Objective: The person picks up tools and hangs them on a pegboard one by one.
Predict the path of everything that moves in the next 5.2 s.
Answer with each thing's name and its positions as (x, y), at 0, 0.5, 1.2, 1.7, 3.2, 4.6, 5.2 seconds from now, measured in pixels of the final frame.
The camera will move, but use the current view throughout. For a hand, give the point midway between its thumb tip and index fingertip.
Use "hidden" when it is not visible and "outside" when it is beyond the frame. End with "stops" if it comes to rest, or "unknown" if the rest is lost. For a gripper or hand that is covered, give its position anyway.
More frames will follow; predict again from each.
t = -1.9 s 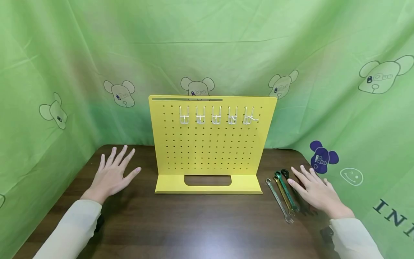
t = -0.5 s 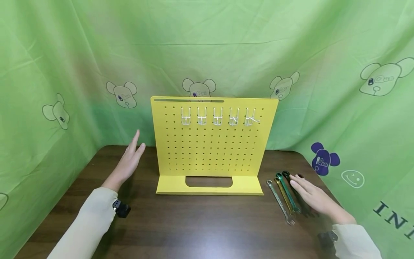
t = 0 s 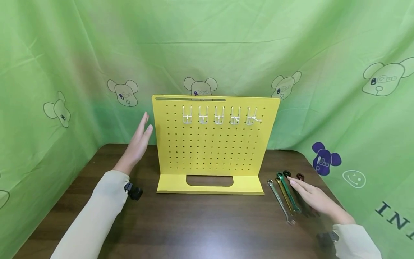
silver wrench: (281, 201) (281, 201) (281, 201) (281, 201) (281, 199) (252, 174) (215, 159)
left hand: (160, 117) (161, 101) (168, 94) stops
right hand: (301, 181) (300, 182) (295, 186) (290, 192) (290, 198) (261, 173) (224, 159)

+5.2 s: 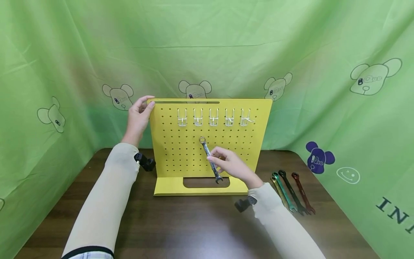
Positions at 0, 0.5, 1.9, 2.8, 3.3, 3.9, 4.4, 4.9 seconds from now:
silver wrench: (211, 160) (195, 147) (184, 142) (183, 138) stops
right hand: (220, 160) (203, 145) (192, 140) (201, 144) (217, 151) (241, 160) (270, 170) (287, 184)

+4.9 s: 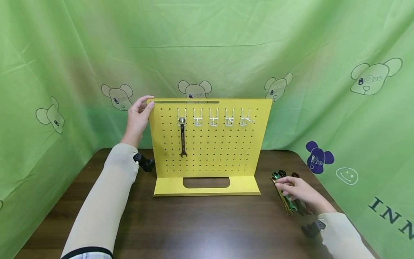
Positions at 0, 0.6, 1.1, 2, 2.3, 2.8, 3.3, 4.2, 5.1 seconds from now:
gold wrench: (281, 196) (281, 196) (281, 195) (280, 194) (281, 193) (281, 193) (281, 189) (259, 175) (218, 153)
right hand: (287, 184) (291, 190) (290, 194) (291, 195) (291, 194) (290, 193) (289, 189) (266, 173) (227, 152)

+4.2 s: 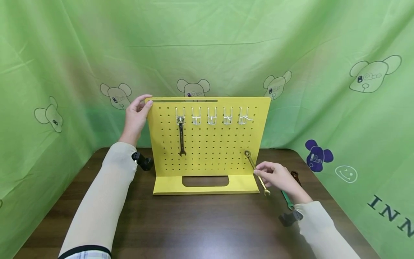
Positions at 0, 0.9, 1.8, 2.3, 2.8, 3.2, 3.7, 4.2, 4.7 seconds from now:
gold wrench: (257, 173) (217, 152) (204, 142) (200, 140) (197, 138) stops
right hand: (265, 171) (226, 151) (213, 141) (210, 139) (207, 138) (209, 137) (214, 144) (226, 152) (248, 158)

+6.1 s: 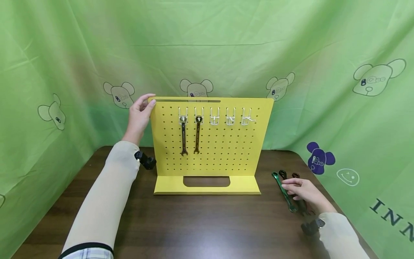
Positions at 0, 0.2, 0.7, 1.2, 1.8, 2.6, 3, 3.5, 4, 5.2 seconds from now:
green wrench: (284, 192) (284, 192) (284, 192) (283, 189) (285, 188) (286, 189) (286, 189) (285, 185) (278, 178) (232, 152)
right hand: (294, 184) (295, 186) (293, 187) (292, 189) (293, 188) (293, 187) (293, 187) (292, 183) (285, 176) (241, 150)

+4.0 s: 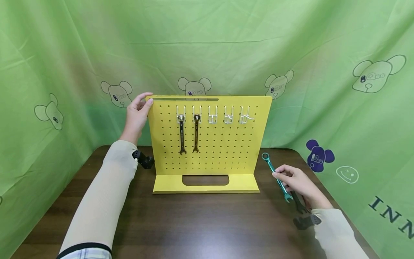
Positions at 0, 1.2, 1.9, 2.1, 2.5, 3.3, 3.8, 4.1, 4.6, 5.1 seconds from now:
green wrench: (277, 177) (231, 151) (220, 141) (218, 142) (215, 140) (212, 137) stops
right hand: (284, 174) (240, 149) (229, 139) (228, 139) (225, 139) (222, 137) (223, 140) (225, 143) (230, 150) (242, 157)

